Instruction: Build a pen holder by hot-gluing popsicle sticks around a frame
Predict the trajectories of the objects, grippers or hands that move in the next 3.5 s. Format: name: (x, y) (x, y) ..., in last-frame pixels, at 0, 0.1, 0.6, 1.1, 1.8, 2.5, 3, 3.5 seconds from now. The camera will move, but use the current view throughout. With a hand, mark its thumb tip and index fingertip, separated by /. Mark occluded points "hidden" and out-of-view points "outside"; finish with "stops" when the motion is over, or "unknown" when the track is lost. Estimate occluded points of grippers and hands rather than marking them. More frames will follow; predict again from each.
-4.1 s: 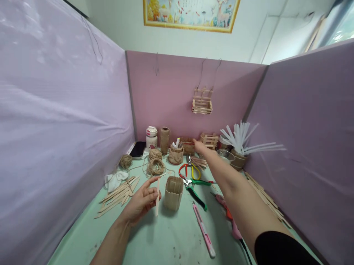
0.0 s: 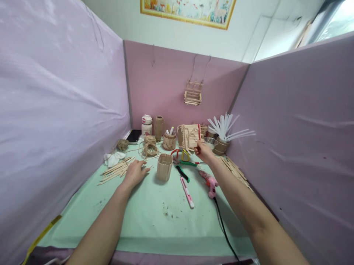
rectangular stick box with red trim: hidden (190, 135) (169, 135) (159, 138) (151, 141) (151, 142) (146, 142) (147, 139)
red cord: hidden hidden hidden (170, 140) (167, 145) (186, 160) stops
left hand: (147, 166)/(146, 162) (151, 158)/(144, 150) (166, 145)/(167, 134) (158, 152)/(160, 137) (152, 155)/(151, 138) (149, 156)/(150, 143) (147, 154)/(147, 141) (145, 146)/(151, 141)

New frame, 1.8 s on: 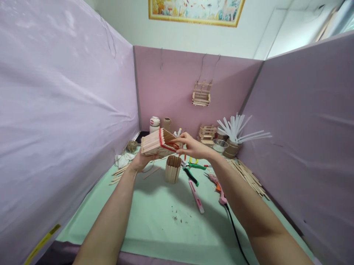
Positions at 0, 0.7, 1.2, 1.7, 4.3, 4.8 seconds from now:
red cord: (175, 146) (195, 163) stops
left hand: (160, 157)/(159, 139) (158, 158)/(159, 144) (156, 156)/(155, 143) (154, 148)/(159, 142) (154, 152)/(154, 156) (160, 159)/(161, 159)
right hand: (178, 150)/(172, 143) (179, 151)/(175, 142) (167, 150)/(162, 139) (158, 146)/(167, 130) unknown

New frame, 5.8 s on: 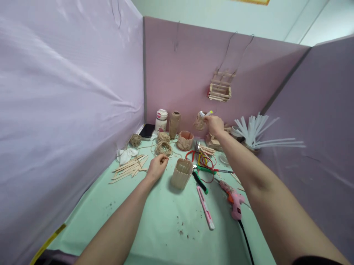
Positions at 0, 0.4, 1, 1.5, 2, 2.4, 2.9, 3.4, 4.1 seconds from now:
round stick holder with red base: (185, 141) (185, 141) (186, 139) (182, 133) (155, 147) (155, 149) (155, 148) (162, 146) (164, 144)
small twine cup with pens: (201, 121) (200, 134) stops
left hand: (167, 160)/(169, 160) (166, 159)/(168, 159) (167, 160)/(169, 160) (163, 148)/(166, 148) (141, 144)/(155, 140) (135, 146)/(157, 141) (139, 143)/(155, 139) (148, 142)/(163, 138) (150, 144)/(161, 139)
right hand: (205, 120)/(205, 120) (203, 132)/(202, 133) (189, 141)/(188, 141) (190, 140)/(188, 138) (162, 165)/(158, 151) (161, 160)/(160, 166) (156, 165)/(157, 153) (165, 152)/(166, 151) (170, 148)/(170, 143)

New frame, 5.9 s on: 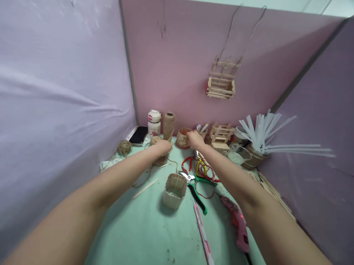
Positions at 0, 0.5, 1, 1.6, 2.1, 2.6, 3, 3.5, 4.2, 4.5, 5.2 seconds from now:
small twine cup with pens: (201, 133) (201, 133) (197, 137) (190, 121) (186, 126) (184, 132) (188, 129) stops
left hand: (167, 151)/(169, 150) (164, 152)/(167, 152) (170, 157)/(168, 154) (170, 159)/(168, 154) (168, 159)/(166, 155) (169, 158)/(167, 154) (170, 157)/(169, 153) (164, 153)/(166, 149) (176, 207)/(180, 184) (174, 205)/(177, 179) (175, 217)/(177, 187)
right hand: (187, 140)/(187, 139) (199, 145)/(201, 143) (201, 135)/(201, 133) (197, 121)/(196, 119) (190, 124)/(189, 123) (186, 133)/(188, 133) (191, 129)/(192, 131) (218, 174)/(212, 168) (179, 217)/(187, 191) (185, 233)/(189, 207) (300, 215)/(293, 209)

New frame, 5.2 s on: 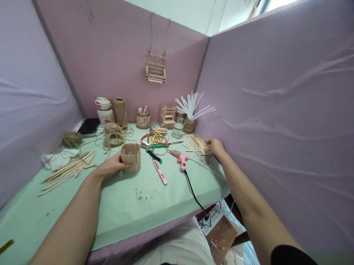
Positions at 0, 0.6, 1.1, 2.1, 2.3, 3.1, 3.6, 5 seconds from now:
wooden popsicle stick: hidden hidden (203, 136) (145, 178) (138, 185) (124, 179) (129, 181) (136, 176)
left hand: (134, 166)/(135, 152) (134, 166)/(136, 153) (133, 165)/(135, 151) (146, 174)/(146, 176) (134, 169)/(136, 172) (121, 172)/(126, 175) (129, 175)/(132, 177) (138, 175)/(140, 176)
right hand: (208, 146)/(206, 145) (205, 151)/(205, 147) (204, 141)/(204, 143) (149, 189)/(150, 191) (144, 197)/(144, 198) (159, 176)/(162, 175) (162, 177)/(161, 176) (156, 184)/(153, 186)

